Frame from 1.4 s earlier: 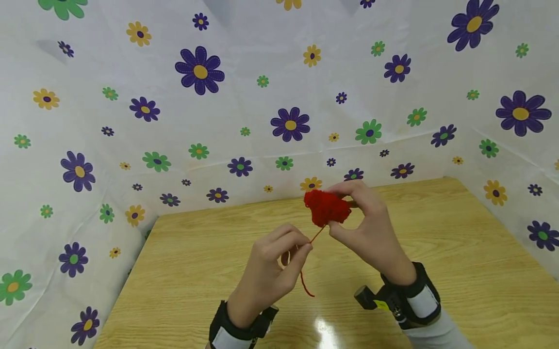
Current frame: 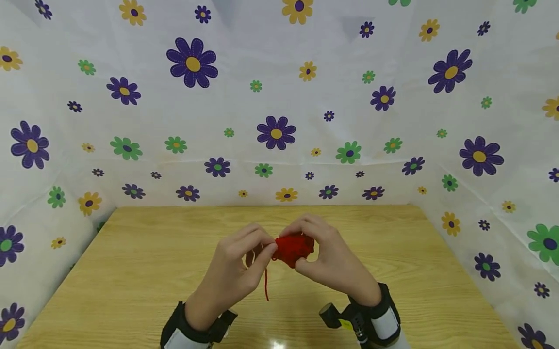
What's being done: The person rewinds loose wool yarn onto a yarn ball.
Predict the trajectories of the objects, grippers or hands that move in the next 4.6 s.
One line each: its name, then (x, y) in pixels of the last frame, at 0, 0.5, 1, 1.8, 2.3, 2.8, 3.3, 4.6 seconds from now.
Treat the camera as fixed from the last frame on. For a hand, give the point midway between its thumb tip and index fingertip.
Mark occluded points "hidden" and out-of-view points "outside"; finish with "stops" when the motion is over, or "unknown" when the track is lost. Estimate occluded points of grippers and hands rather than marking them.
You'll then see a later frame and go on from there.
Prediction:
red wool yarn ball: (293, 248) (290, 251) (288, 259) (289, 278) (289, 272) (288, 257) (286, 261) (298, 231)
left hand: (268, 246) (266, 243) (266, 241) (265, 240) (274, 247) (275, 249) (278, 254) (281, 257)
right hand: (280, 243) (278, 246) (277, 252) (284, 263) (286, 257) (286, 244) (286, 247) (293, 227)

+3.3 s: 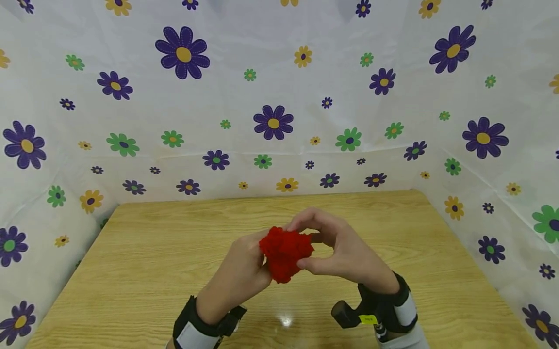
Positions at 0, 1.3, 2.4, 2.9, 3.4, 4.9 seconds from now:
red wool yarn ball: (286, 253) (297, 223) (293, 246) (290, 259) (286, 260) (301, 309)
left hand: (278, 246) (281, 249) (272, 240) (265, 238) (266, 235) (258, 229)
right hand: (284, 239) (292, 219) (282, 236) (284, 247) (279, 245) (289, 293)

